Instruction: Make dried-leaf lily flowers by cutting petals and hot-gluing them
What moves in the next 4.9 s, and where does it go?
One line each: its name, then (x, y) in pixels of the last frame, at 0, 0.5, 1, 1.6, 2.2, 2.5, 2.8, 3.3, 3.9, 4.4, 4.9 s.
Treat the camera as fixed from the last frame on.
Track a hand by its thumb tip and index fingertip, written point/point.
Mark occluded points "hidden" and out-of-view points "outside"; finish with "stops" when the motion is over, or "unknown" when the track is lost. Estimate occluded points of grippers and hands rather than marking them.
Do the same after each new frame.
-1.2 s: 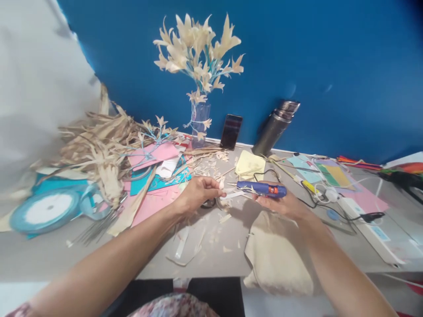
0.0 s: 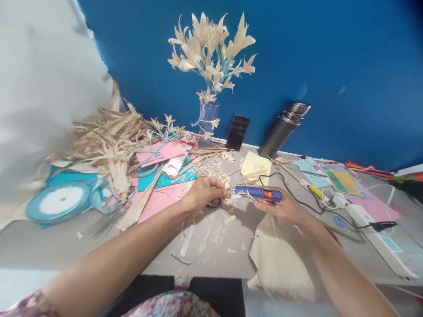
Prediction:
blue hot glue gun: (258, 193) (260, 191) (260, 189) (279, 200) stops
left hand: (232, 196)/(227, 194) (231, 193)/(225, 194) (232, 188)/(227, 192) (230, 188)/(228, 190) (229, 193)/(229, 193) (229, 194)/(231, 193) (230, 194)/(228, 196) (231, 191)/(228, 193) (234, 192)/(228, 195) (234, 196)/(234, 197) (238, 195)/(232, 196)

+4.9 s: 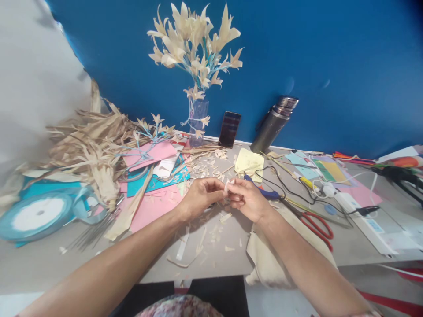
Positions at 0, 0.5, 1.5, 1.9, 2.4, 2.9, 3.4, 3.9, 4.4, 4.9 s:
small dried-leaf lily in progress: (227, 187) (226, 186) (226, 186) (226, 180) (227, 182) (229, 186) (243, 174) (245, 174) (246, 172) (250, 170)
left hand: (231, 194)/(226, 194) (226, 187)/(223, 190) (227, 191)/(222, 193) (226, 188)/(222, 189) (227, 190)/(224, 191) (228, 191)/(224, 192) (203, 168)/(203, 170) (179, 181)/(169, 195) (195, 192)/(197, 199) (192, 185)/(194, 190)
right hand: (227, 186)/(231, 189) (229, 182)/(234, 187) (229, 182)/(236, 190) (233, 185)/(230, 184) (228, 187)/(229, 189) (235, 181)/(229, 184) (246, 172)/(245, 176) (248, 172)/(248, 176) (249, 172)/(250, 175) (254, 169)/(254, 172)

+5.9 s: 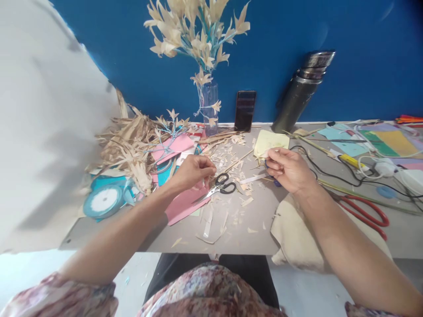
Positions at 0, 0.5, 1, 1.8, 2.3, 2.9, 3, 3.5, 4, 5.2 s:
left hand: (215, 171)/(214, 172) (217, 188)/(220, 191) (220, 173)/(215, 173) (211, 181)/(216, 177) (190, 171)/(195, 171) (193, 159)/(197, 160) (194, 158)/(198, 159) (196, 147)/(194, 154) (207, 163)/(206, 168) (203, 170)/(207, 174)

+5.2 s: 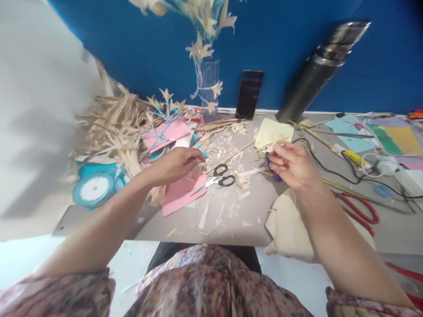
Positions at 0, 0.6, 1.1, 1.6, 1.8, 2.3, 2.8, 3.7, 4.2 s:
small dried-leaf lily in progress: (270, 149) (270, 149) (268, 149) (268, 151) (268, 149) (266, 150) (255, 156) (236, 155) (239, 158)
left hand: (198, 164)/(204, 167) (202, 172)/(205, 178) (209, 184)/(213, 187) (229, 178)/(229, 184) (235, 178)/(235, 182) (236, 166)/(232, 169) (240, 170)/(234, 167) (233, 170)/(231, 171) (233, 172)/(233, 175)
right hand: (273, 149)/(278, 154) (273, 148)/(276, 153) (271, 148)/(275, 153) (272, 148)/(272, 153) (272, 148)/(273, 153) (267, 149)/(267, 156) (257, 156)/(256, 161) (231, 139)/(232, 142) (235, 141)/(235, 145)

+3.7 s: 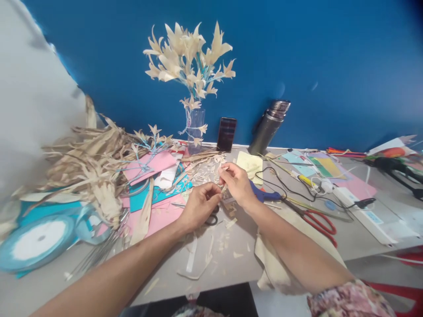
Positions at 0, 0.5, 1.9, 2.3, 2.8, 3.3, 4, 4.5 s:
small dried-leaf lily in progress: (223, 182) (226, 185) (217, 178) (216, 178) stops
small dried-leaf petal: (221, 192) (224, 194) (210, 181) (211, 184) (212, 185) hidden hidden hidden
left hand: (222, 196)/(220, 198) (222, 199)/(223, 202) (210, 181)/(208, 184) (211, 184)/(209, 186) (213, 186)/(211, 189) (215, 188)/(212, 182) (215, 187)/(215, 188) (214, 186)/(214, 188)
right hand: (219, 168)/(219, 170) (222, 170)/(222, 173) (217, 175)/(219, 179) (216, 177)/(217, 180) (216, 179)/(216, 182) stops

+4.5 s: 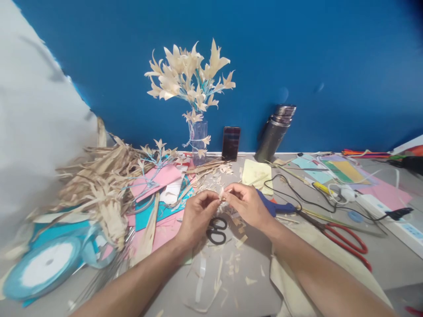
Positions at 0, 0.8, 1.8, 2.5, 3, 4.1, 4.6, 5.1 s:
blue hot glue gun: (274, 206) (274, 206) (274, 206) (274, 206) (274, 206) (270, 201) (267, 197) (238, 223)
left hand: (221, 201)/(220, 203) (223, 199)/(217, 202) (227, 206)/(224, 207) (219, 195)/(211, 196) (227, 204)/(219, 203) (218, 195)/(210, 194) (215, 193)/(207, 193) (212, 192)/(206, 193)
right hand: (223, 194)/(224, 199) (225, 200)/(222, 203) (225, 197)/(228, 202) (226, 193)/(231, 193) (225, 210)/(225, 203) (283, 206)/(273, 199) (278, 206)/(267, 193) (241, 223)/(244, 223)

